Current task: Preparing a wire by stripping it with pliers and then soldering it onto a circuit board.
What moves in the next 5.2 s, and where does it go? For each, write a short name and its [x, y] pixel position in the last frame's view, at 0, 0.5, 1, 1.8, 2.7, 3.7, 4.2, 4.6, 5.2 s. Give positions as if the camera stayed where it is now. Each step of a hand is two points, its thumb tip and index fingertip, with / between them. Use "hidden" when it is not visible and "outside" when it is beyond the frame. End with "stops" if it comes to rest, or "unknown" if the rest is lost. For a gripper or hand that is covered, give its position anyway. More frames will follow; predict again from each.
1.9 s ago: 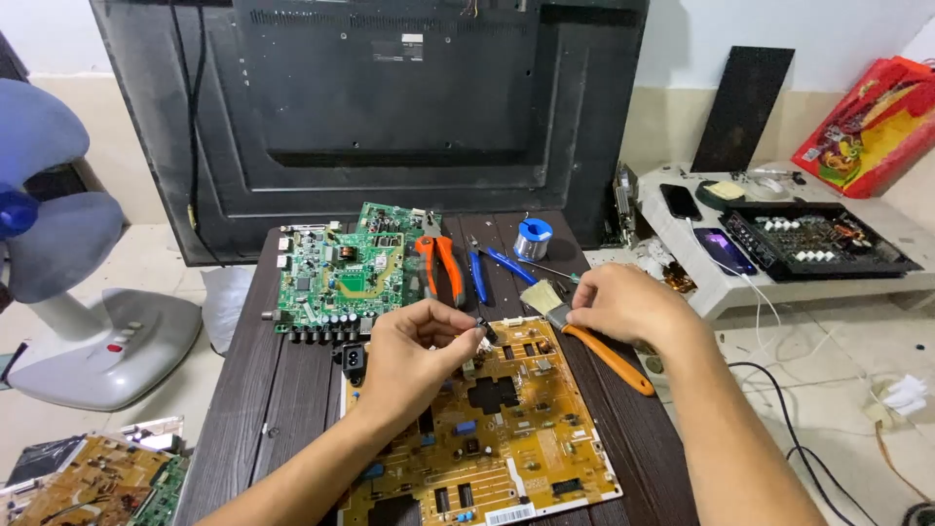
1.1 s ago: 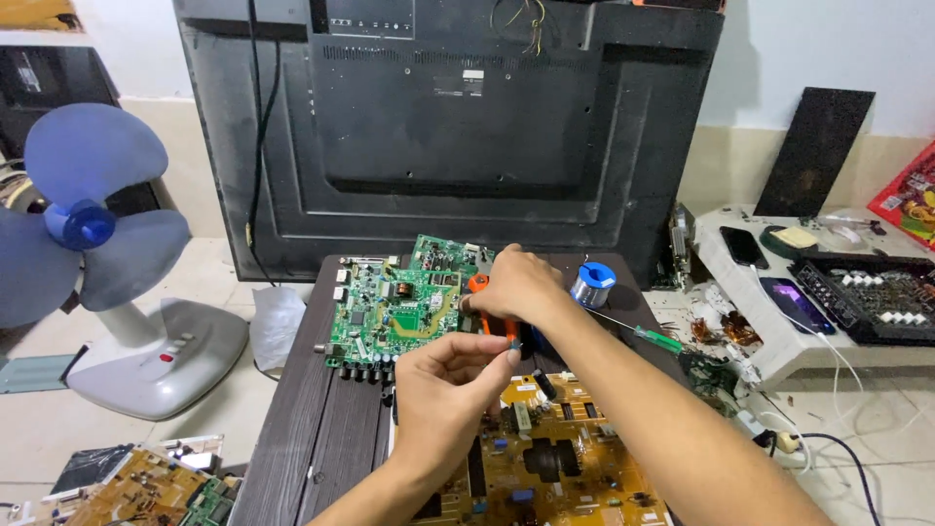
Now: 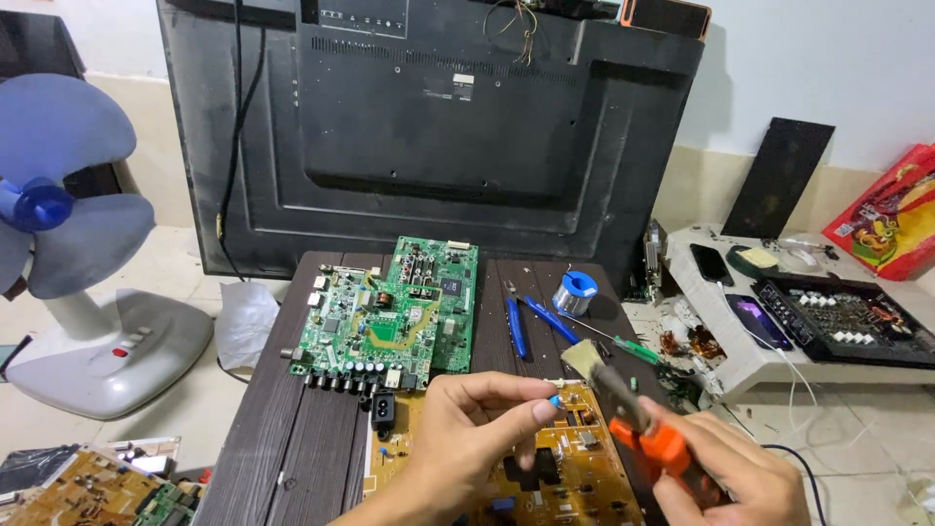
orange-handled pliers: [652, 435] [709, 389] [623, 430] [627, 433] [621, 439] [604, 420] [606, 427] stops
small blue component with wire leads: [555, 400] [557, 396] [556, 396] [555, 393] [542, 396] [534, 377] [535, 374] [535, 374] [541, 381]
left hand: [553, 407]/[558, 392] [554, 404]/[561, 390] [553, 404]/[559, 388] [553, 401]/[559, 386] [540, 404]/[545, 403] [535, 387]/[539, 387] [535, 385]/[538, 383] [535, 383]/[539, 380] [543, 386]/[546, 391]
right hand: [683, 470]/[641, 400] [694, 440]/[694, 410] [633, 471]/[615, 438] [642, 459]/[639, 445] [627, 473]/[648, 453] [608, 447]/[614, 426] [607, 455]/[607, 419] [598, 455]/[603, 435] [610, 466]/[615, 447]

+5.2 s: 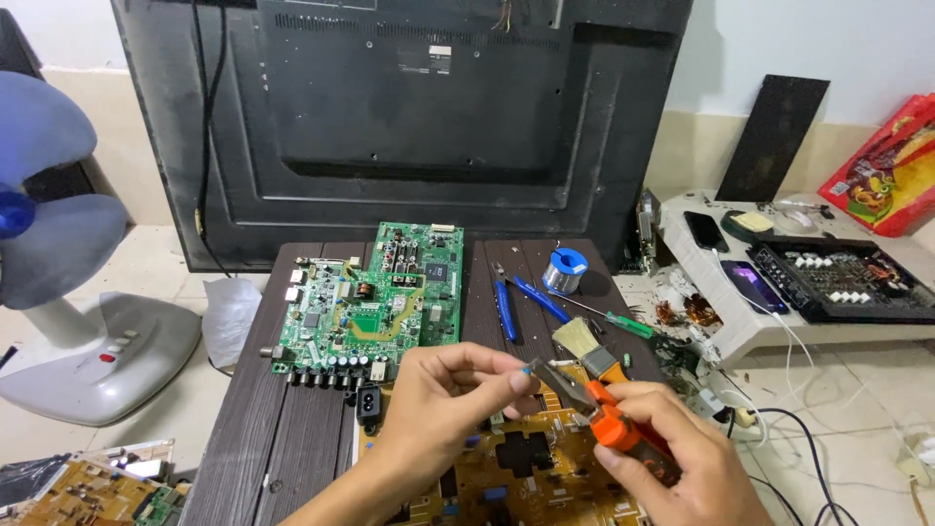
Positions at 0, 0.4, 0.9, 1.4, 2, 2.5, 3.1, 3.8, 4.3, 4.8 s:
orange-handled pliers: [602, 416] [688, 434] [641, 444] [650, 433] [655, 435] [655, 435] [671, 335] [560, 248] [577, 251] [577, 251]
left hand: [528, 375]/[532, 380] [532, 423]/[530, 420] [542, 424]/[543, 432] [543, 408]/[537, 417] [525, 377]/[523, 377] [516, 387]/[512, 387] [508, 385]/[496, 382] [514, 385]/[500, 379] [510, 386]/[507, 382] [509, 382]/[510, 374]
right hand: [603, 449]/[608, 430] [684, 466]/[697, 458] [613, 493]/[647, 463] [639, 421]/[671, 448] [530, 371]/[524, 359] [610, 369]/[641, 360] [687, 385]/[680, 337] [583, 274]/[565, 241] [533, 375]/[520, 379] [523, 384]/[533, 393]

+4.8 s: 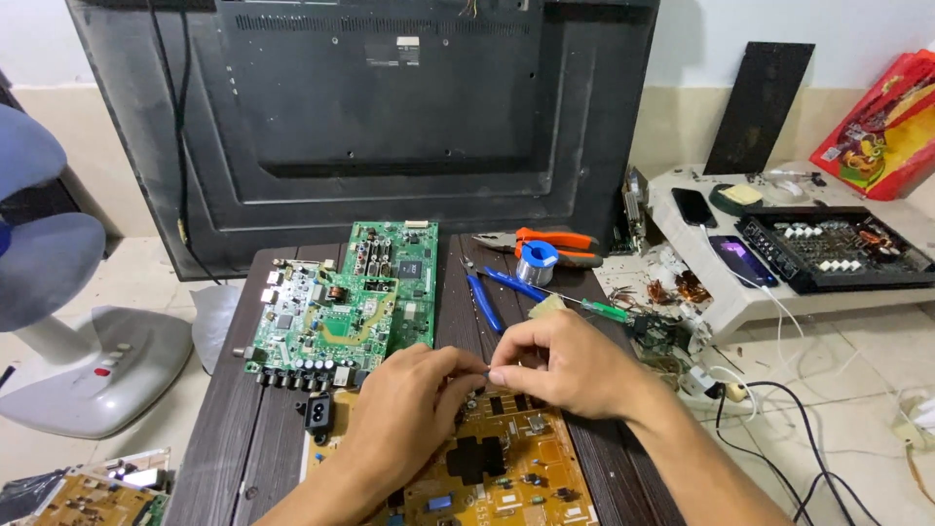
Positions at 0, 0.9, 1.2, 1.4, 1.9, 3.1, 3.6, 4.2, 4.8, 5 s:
small blue component with wire leads: [486, 374] [507, 438] hidden hidden hidden hidden hidden hidden hidden [508, 430]
left hand: [477, 379]/[479, 371] [472, 447]/[465, 459] [477, 444]/[489, 448] [480, 446]/[485, 451] [482, 452]/[496, 458] [486, 448]/[472, 467] [479, 447]/[474, 468] [481, 450]/[490, 465] [483, 452]/[486, 469] [483, 452]/[485, 474]
right hand: [489, 382]/[499, 389] [519, 434]/[509, 440] [526, 436]/[515, 444] [524, 434]/[517, 444] [516, 442]/[541, 448] [522, 427]/[516, 446] [520, 437]/[545, 446] [525, 440]/[534, 449] [525, 437]/[512, 449] [527, 424]/[508, 440]

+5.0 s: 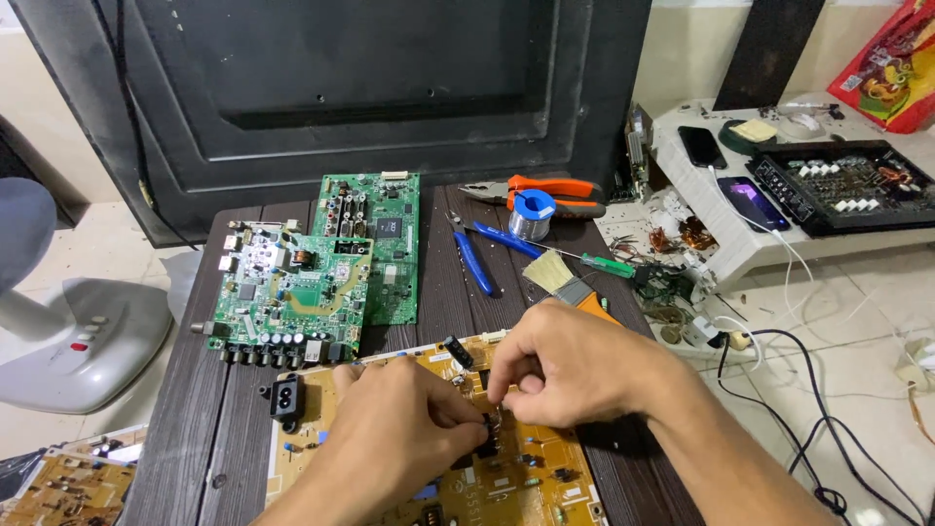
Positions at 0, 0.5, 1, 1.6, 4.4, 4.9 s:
small blue component with wire leads: [500, 405] hidden hidden hidden [607, 425] [607, 425]
left hand: [473, 430]/[475, 453] [483, 430]/[482, 443] [475, 428]/[481, 444] [474, 429]/[478, 448] [596, 393]/[596, 371] [553, 295]/[541, 294]
right hand: [521, 398]/[500, 415] [531, 377]/[505, 390] [530, 368]/[504, 380] [537, 321]/[512, 326] unknown

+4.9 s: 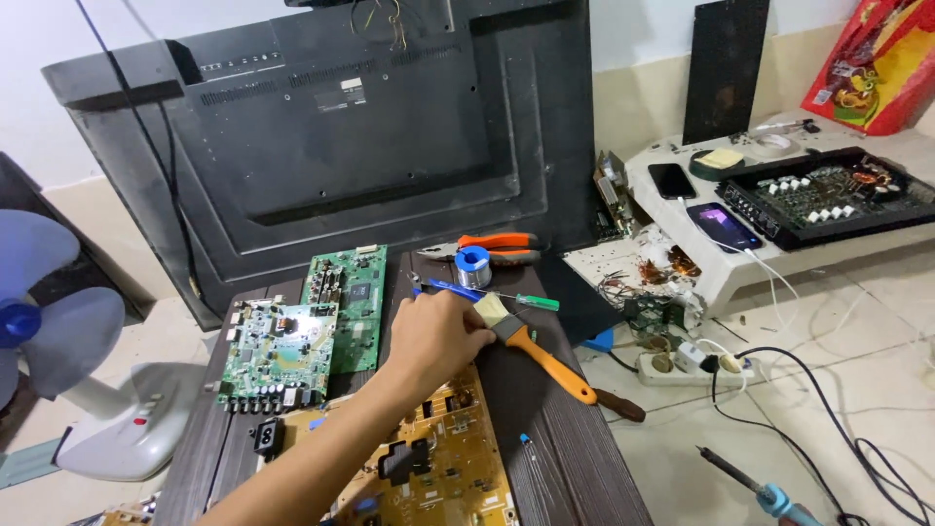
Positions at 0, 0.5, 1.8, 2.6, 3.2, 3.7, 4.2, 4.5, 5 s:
left hand: [487, 336]/[477, 336] [425, 369]/[435, 355] [380, 439]/[383, 439] stops

